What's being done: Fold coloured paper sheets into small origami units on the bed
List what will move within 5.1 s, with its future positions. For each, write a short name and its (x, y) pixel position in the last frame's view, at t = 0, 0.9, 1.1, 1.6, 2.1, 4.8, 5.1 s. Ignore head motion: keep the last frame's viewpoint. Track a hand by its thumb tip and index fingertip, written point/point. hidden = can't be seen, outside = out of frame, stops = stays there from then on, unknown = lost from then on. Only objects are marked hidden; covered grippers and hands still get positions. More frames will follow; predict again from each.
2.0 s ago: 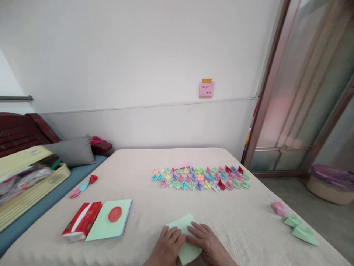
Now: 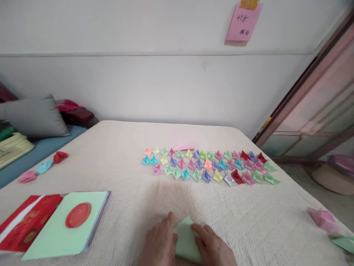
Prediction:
light green paper sheet: (186, 240) (190, 232) (188, 240) (188, 239) (187, 241) (186, 238) (186, 239)
left hand: (170, 236)/(174, 216) (178, 250)/(187, 236) outside/(179, 257) (163, 239)/(169, 220) (162, 246)/(173, 240) (184, 252)/(185, 239) (190, 256)/(185, 239)
right hand: (201, 238)/(190, 227) (211, 250)/(201, 246) (213, 263)/(203, 264) (210, 241)/(200, 215) (210, 239)/(198, 239) unknown

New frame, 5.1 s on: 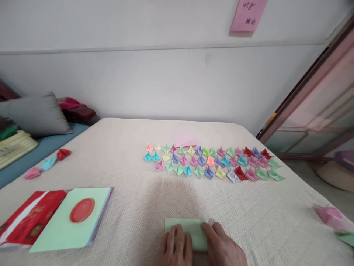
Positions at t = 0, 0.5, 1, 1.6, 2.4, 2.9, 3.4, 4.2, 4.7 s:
light green paper sheet: (189, 233) (188, 233) (187, 233) (187, 233) (188, 235) (188, 234) (186, 235) (187, 224) (202, 241)
left hand: (193, 251)/(188, 234) (186, 248)/(195, 234) (186, 254)/(196, 239) (181, 261)/(180, 244) (192, 263)/(182, 250) (185, 262)/(188, 249) (173, 259)/(175, 248) (181, 226)/(182, 217) (192, 246)/(193, 234)
right hand: (214, 238)/(203, 231) (209, 237)/(203, 235) (209, 245)/(199, 236) (196, 245)/(201, 237) (220, 241)/(206, 234) (219, 240)/(206, 235) (204, 246)/(194, 223) (215, 225)/(202, 203) (208, 239)/(205, 234)

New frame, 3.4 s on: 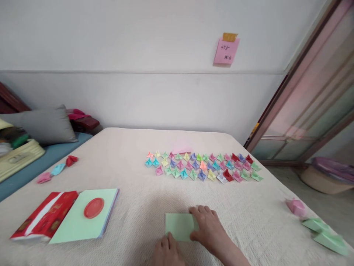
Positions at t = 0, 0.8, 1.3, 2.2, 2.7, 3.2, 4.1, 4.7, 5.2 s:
light green paper sheet: (183, 227) (184, 209) (194, 218) (188, 213) (186, 215) (185, 217) (195, 231) (196, 229) (195, 223)
left hand: (173, 248)/(175, 240) (179, 211)/(180, 205) (187, 221)/(188, 213) (181, 206)/(181, 209) (178, 204)/(173, 212) (177, 203)/(167, 198) (189, 216)/(182, 207) (189, 215)/(182, 206) (192, 222)/(189, 228)
right hand: (198, 233)/(190, 216) (203, 206)/(195, 195) (198, 216)/(196, 214) (193, 218)/(205, 232) unknown

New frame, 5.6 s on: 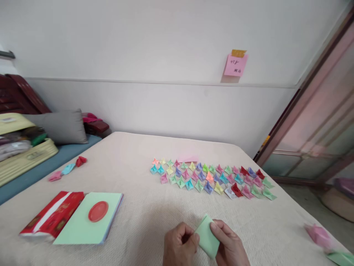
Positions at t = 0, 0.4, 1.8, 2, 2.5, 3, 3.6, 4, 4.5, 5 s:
light green paper sheet: (207, 236) (204, 233) (203, 231) (202, 236) (203, 238) (194, 227) (196, 222) (197, 217) (196, 218) (187, 196)
left hand: (196, 235)/(194, 244) (202, 235)/(195, 233) (214, 245)/(204, 234) (202, 230)/(195, 239) (202, 231)/(199, 236) (192, 222)/(188, 234) (193, 236)/(193, 233) (187, 226)/(186, 214) (193, 228)/(194, 231) (184, 209)/(191, 218)
right hand: (210, 222)/(210, 230) (209, 221)/(210, 228) (209, 219)/(210, 229) (206, 221)/(207, 231) (204, 220)/(206, 232) (196, 229)/(192, 225) (195, 236)/(194, 227) (201, 229)/(203, 227) (201, 226)/(202, 226) (212, 220)/(219, 205)

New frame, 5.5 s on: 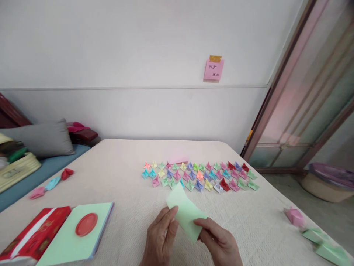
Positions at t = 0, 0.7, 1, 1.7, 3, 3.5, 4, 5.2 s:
light green paper sheet: (185, 212) (181, 214) (179, 216) (180, 212) (185, 217) (185, 217) (185, 217) (180, 216)
left hand: (175, 222)/(180, 208) (176, 220)/(178, 209) (177, 220)/(179, 209) (181, 231)/(184, 217) (186, 234)/(186, 219) (187, 233)/(186, 219) (189, 236)/(187, 217) (186, 234)/(188, 228)
right hand: (198, 227)/(194, 225) (198, 231)/(193, 230) (193, 233)/(191, 223) (189, 225)/(191, 235) (194, 220)/(200, 234) (195, 220)/(200, 235) (195, 220)/(200, 235) (192, 223)/(196, 237)

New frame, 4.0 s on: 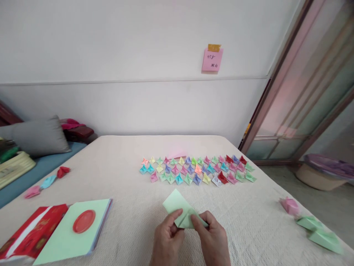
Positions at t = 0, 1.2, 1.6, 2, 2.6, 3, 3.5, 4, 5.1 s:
light green paper sheet: (183, 211) (179, 210) (178, 211) (178, 210) (175, 209) (172, 206) (170, 205) (172, 206) (176, 210)
left hand: (188, 229)/(185, 211) (184, 228)/(187, 221) (183, 227)/(186, 221) (185, 226)/(186, 220) (179, 222)/(181, 216) (176, 218)/(176, 211) (175, 215)/(175, 210) (178, 217)/(177, 212) (167, 210)/(156, 195)
right hand: (193, 214)/(199, 228) (190, 217)/(194, 230) (190, 217)/(194, 229) (190, 217)/(196, 230) (190, 223)/(194, 215) (194, 220)/(197, 215) (190, 219)/(195, 224) (192, 218)/(197, 226) (182, 244)/(174, 226)

